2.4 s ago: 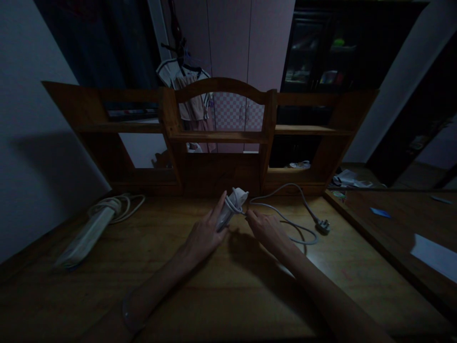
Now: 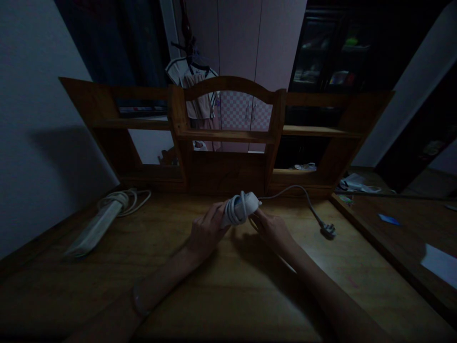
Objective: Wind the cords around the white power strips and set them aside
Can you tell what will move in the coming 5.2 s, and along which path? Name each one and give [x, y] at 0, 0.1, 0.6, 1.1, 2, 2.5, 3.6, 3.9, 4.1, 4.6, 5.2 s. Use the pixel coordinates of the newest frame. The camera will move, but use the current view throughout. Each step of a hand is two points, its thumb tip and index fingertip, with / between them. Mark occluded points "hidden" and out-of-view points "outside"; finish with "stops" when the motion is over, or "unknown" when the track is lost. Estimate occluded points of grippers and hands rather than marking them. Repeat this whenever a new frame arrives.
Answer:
white power strip with grey cord: [231, 212] [224, 203] [218, 214] [228, 222] [242, 240] [212, 214] [229, 228] [233, 224] [224, 214] [209, 199] [229, 224]
left hand: [231, 222]/[229, 203] [228, 214]/[220, 197] [226, 211]/[217, 198] [221, 230]/[239, 212] [246, 255]/[240, 219] [217, 202]/[222, 210] [237, 222]/[237, 218] [242, 235]/[239, 214] [234, 219]/[232, 212] [217, 205]/[207, 188] [223, 225]/[243, 210]
right hand: [255, 220]/[251, 214] [254, 221]/[250, 215] [249, 227]/[246, 223] [245, 236]/[242, 235] [255, 217]/[256, 228] [252, 221]/[250, 218] [248, 222]/[249, 209] [252, 218]/[252, 203] [253, 216]/[252, 210] [255, 217]/[254, 216] [250, 231]/[255, 229]

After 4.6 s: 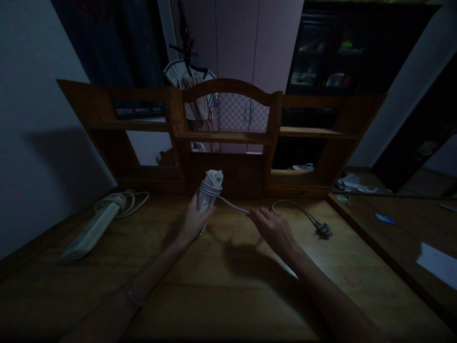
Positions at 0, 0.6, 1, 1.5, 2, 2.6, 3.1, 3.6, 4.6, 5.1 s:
white power strip with grey cord: [207, 200] [227, 224] [242, 239] [235, 221] [210, 197] [218, 203] [231, 228] [242, 243] [221, 203] [216, 203]
left hand: [215, 206]/[205, 189] [221, 226]/[241, 211] [236, 237]/[252, 225] [236, 232]/[234, 206] [218, 205]/[208, 194] [221, 215]/[214, 203] [237, 239]/[235, 220] [241, 256]/[242, 234] [228, 216]/[216, 200] [221, 212]/[212, 197]
right hand: [252, 217]/[252, 216] [247, 231]/[253, 229] [260, 220]/[256, 215] [252, 218]/[251, 225] [250, 220]/[247, 219] [250, 232]/[240, 223] [253, 231]/[243, 222] [254, 221]/[251, 225] [251, 219]/[249, 220] [253, 221]/[248, 219]

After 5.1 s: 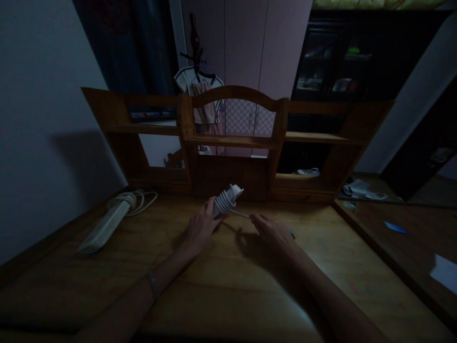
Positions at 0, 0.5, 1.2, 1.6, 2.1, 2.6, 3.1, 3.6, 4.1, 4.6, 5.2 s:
white power strip with grey cord: [221, 205] [220, 210] [233, 233] [240, 240] [248, 251] [250, 258] [242, 236] [220, 219] [233, 225] [239, 230] [243, 229]
left hand: [226, 214]/[218, 199] [214, 221]/[217, 207] [240, 244]/[237, 231] [243, 243]/[241, 236] [243, 247]/[255, 236] [241, 252]/[255, 236] [241, 245]/[240, 217] [229, 212]/[229, 215] [232, 213]/[235, 212] [238, 218]/[241, 215] [238, 222]/[239, 213]
right hand: [258, 224]/[253, 222] [248, 244]/[235, 234] [253, 237]/[248, 236] [254, 233]/[252, 226] [254, 242]/[262, 238] [256, 235]/[266, 229] [252, 226]/[252, 230] [249, 228]/[246, 215] [250, 230]/[244, 218] [246, 231]/[246, 211] [250, 226]/[253, 202]

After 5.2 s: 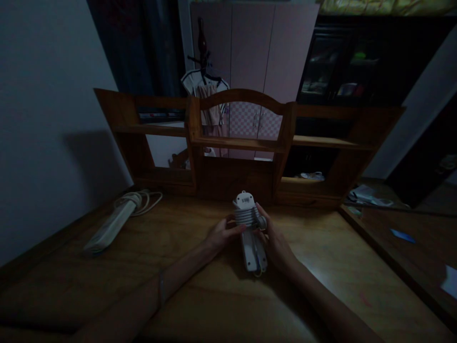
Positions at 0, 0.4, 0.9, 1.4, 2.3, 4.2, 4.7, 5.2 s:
white power strip with grey cord: [250, 233] [250, 231] [254, 229] [255, 230] [254, 228] hidden [351, 232] [351, 232]
left hand: [245, 226]/[245, 216] [247, 229]/[244, 217] [242, 220]/[247, 215] [246, 225]/[248, 216] [250, 231]/[249, 220] [239, 219]/[245, 232] [240, 221]/[245, 232] [242, 223]/[245, 233]
right hand: [256, 230]/[260, 206] [247, 239]/[263, 208] [252, 240]/[267, 205] stops

